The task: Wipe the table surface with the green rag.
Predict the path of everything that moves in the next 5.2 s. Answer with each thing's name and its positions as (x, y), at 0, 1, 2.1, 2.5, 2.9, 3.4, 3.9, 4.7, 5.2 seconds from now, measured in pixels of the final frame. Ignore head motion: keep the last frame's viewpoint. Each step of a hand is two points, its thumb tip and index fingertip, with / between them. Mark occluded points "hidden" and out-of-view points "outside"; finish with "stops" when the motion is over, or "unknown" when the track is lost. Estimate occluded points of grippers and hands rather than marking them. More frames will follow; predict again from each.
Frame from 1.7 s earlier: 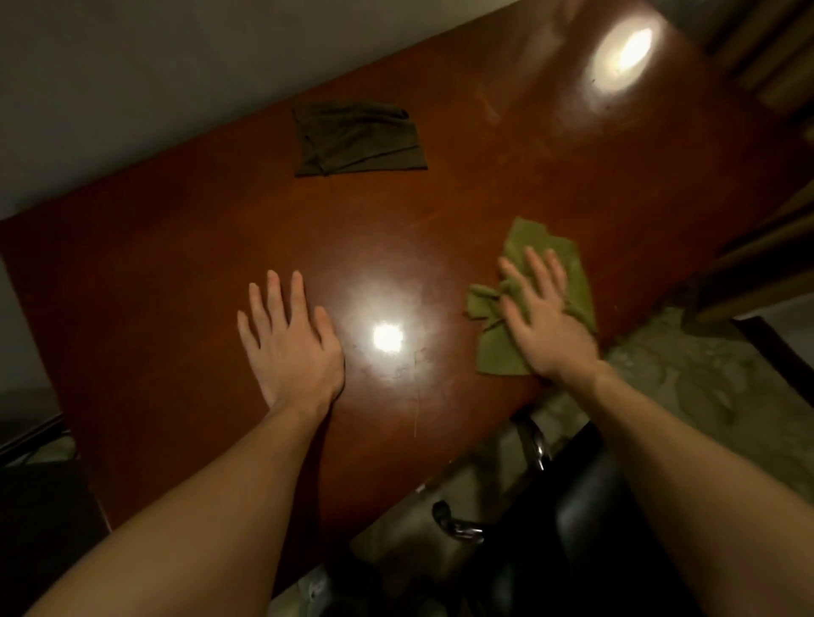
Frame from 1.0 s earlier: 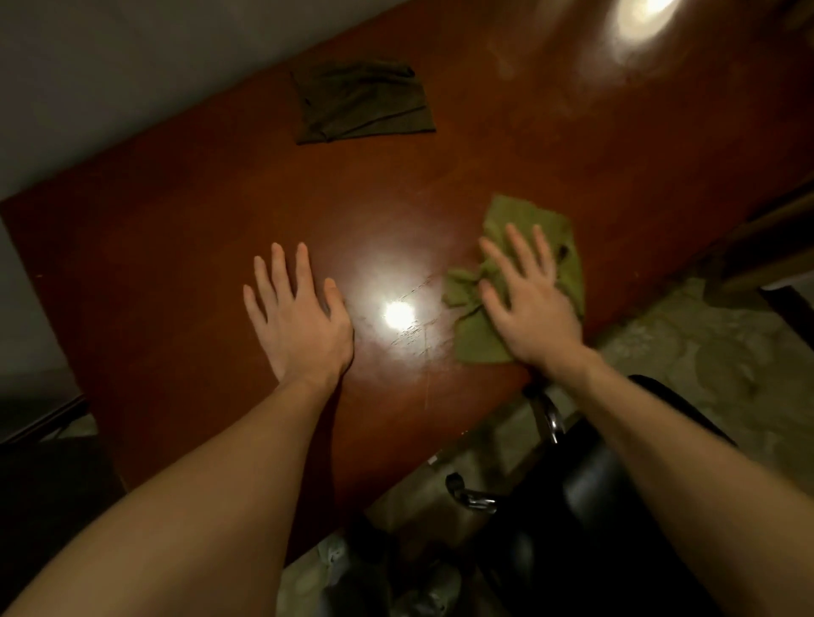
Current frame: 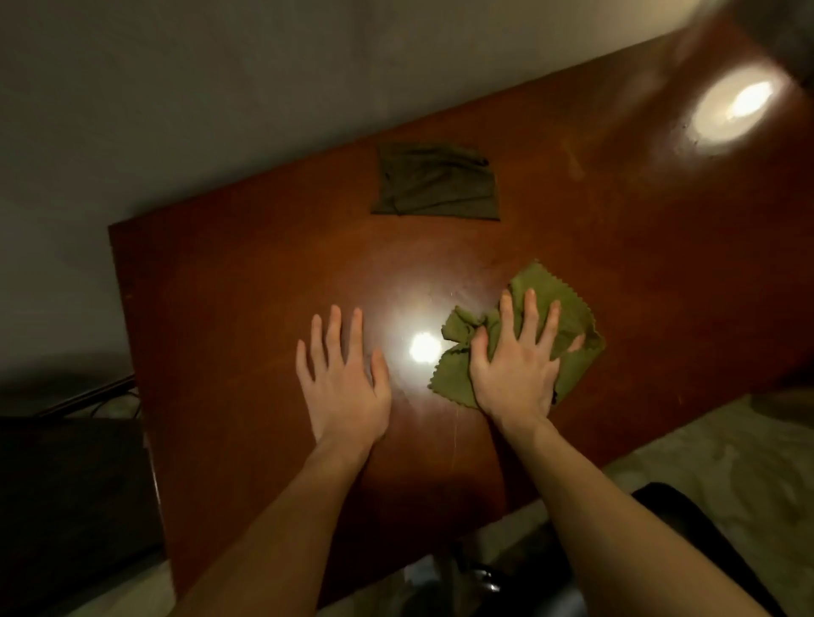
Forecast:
light green rag: (519, 338) (480, 202) (340, 189) (491, 146) (432, 176) (501, 158) (624, 145) (576, 162) (584, 110)
dark olive cloth: (436, 182) (312, 242) (253, 275) stops
left hand: (373, 348)/(350, 310) (325, 227)/(315, 220) (384, 225)/(345, 207) (386, 230)/(351, 212) (381, 231)/(351, 212) (385, 228)/(351, 210) (385, 223)/(350, 208) (525, 182)/(490, 169) (524, 182)/(489, 164)
right hand: (482, 332)/(508, 298) (454, 215)/(447, 176) (331, 218)/(302, 192) (460, 156)/(455, 127) (410, 187)/(391, 161) (472, 165)/(471, 134) (600, 148)/(596, 121) (550, 163)/(547, 129) (564, 107)/(565, 82)

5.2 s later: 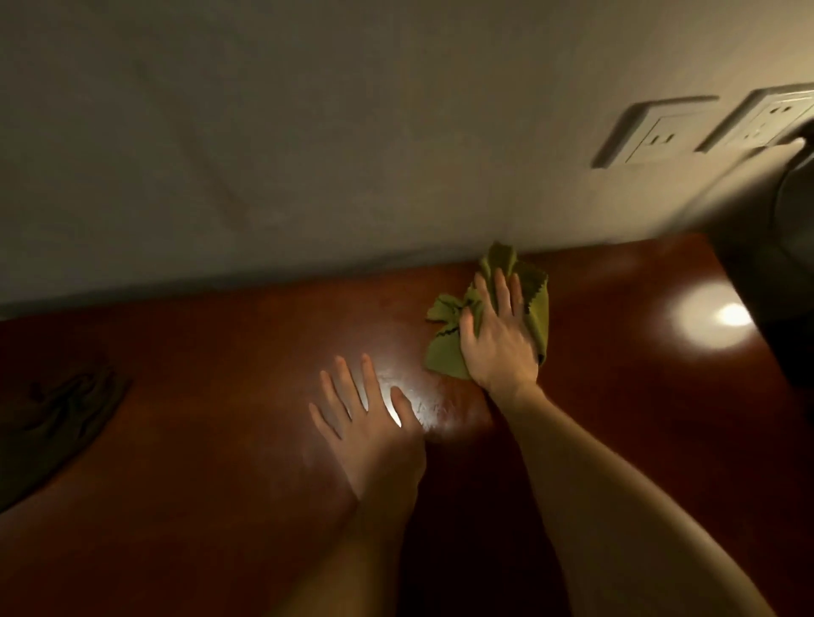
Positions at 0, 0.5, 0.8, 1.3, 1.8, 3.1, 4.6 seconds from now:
light green rag: (492, 314) (517, 328) (521, 360) (527, 429) (446, 366) (636, 343) (610, 284)
left hand: (390, 390)/(359, 356) (387, 392)/(355, 359) (393, 391)/(356, 356) (392, 391)/(355, 358) (385, 397)/(358, 356) (390, 388)/(355, 357) (496, 365)/(471, 333)
right hand: (466, 308)/(482, 275) (491, 324)/(511, 291) (492, 358)/(511, 321) (491, 428)/(512, 381) (417, 374)/(413, 329) (595, 339)/(614, 305) (581, 284)/(588, 249)

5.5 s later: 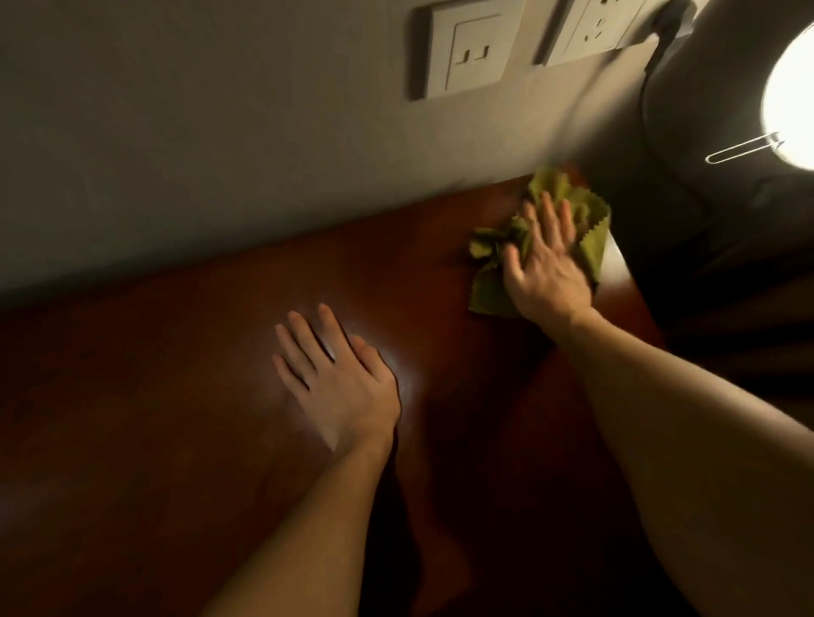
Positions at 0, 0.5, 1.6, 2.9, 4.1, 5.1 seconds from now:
light green rag: (541, 246) (534, 246) (594, 445) (717, 540) (509, 594) (518, 407)
left hand: (353, 340)/(316, 311) (354, 340)/(317, 312) (353, 342)/(319, 315) (526, 424)/(520, 372) (360, 439)/(342, 386) (349, 434)/(327, 381)
right hand: (505, 245)/(529, 206) (501, 247)/(516, 206) (551, 429)/(590, 386) (723, 511)/(755, 489) (441, 585)/(472, 515) (458, 395)/(490, 346)

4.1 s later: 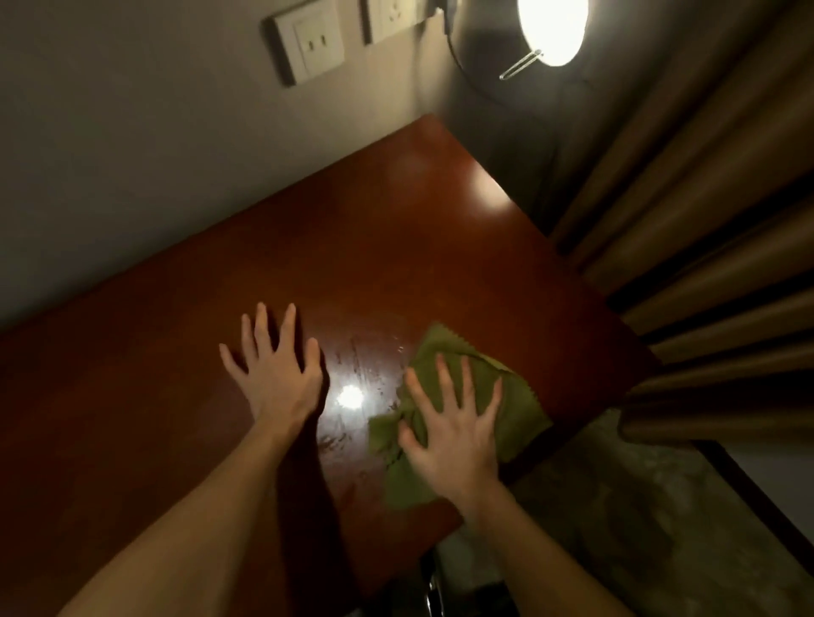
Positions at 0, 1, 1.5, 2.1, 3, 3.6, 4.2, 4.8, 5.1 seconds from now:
light green rag: (454, 413) (428, 285) (411, 360) (408, 360) (496, 400) (390, 352) (492, 400) (361, 301) (396, 396)
left hand: (312, 337)/(290, 306) (305, 338)/(278, 307) (297, 340)/(275, 309) (292, 340)/(274, 308) (304, 344)/(278, 313) stops
right hand: (402, 423)/(414, 370) (383, 292)/(397, 251) (383, 387)/(365, 339) (375, 380)/(366, 335) (453, 399)/(467, 358) (339, 361)/(354, 320) (450, 399)/(472, 358) (321, 320)/(322, 283) (359, 408)/(357, 365)

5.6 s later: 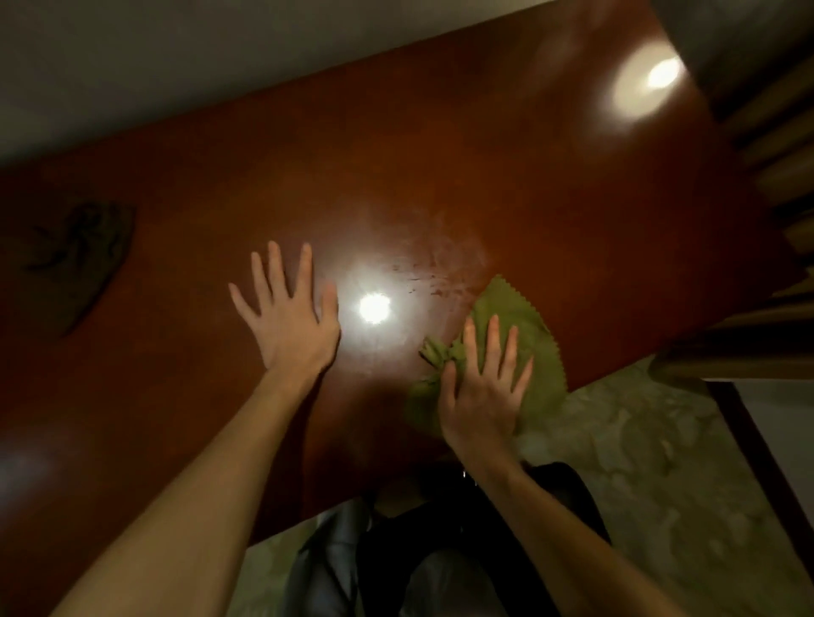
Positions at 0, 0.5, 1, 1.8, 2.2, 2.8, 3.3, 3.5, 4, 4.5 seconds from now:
light green rag: (492, 363) (452, 234) (446, 273) (422, 200) (437, 275) (382, 207) (385, 211) (396, 230) (419, 263) (311, 199)
left hand: (327, 284)/(301, 247) (325, 281)/(299, 245) (325, 281)/(299, 245) (325, 282)/(298, 246) (324, 282)/(299, 246) (328, 284)/(300, 247) (326, 282)/(300, 246) (326, 281)/(300, 245) (324, 279)/(299, 245) (311, 279)/(281, 245)
right hand: (455, 364)/(480, 323) (414, 233)/(435, 198) (401, 268)/(413, 227) (380, 202)/(391, 163) (397, 284)/(404, 241) (339, 216)/(343, 174) (344, 220)/(343, 178) (357, 240)/(356, 196) (380, 273)/(384, 232) (278, 232)/(260, 195)

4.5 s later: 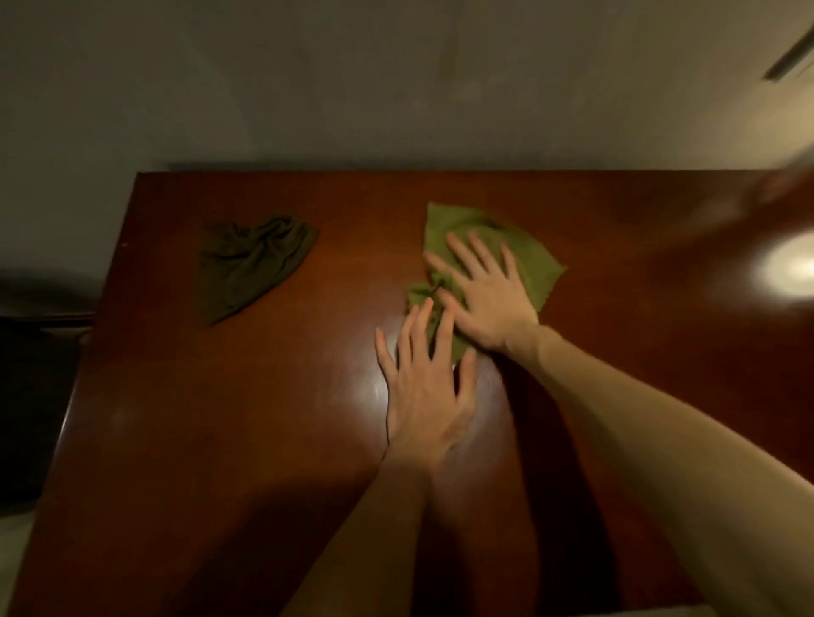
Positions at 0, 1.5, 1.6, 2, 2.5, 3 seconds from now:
light green rag: (481, 274) hidden (283, 394) (418, 373) (326, 341) (324, 333)
left hand: (465, 350)/(445, 307) (246, 351)/(222, 351) (242, 310)/(233, 296) (238, 336)/(236, 300) (249, 326)/(243, 296) (261, 310)/(269, 267)

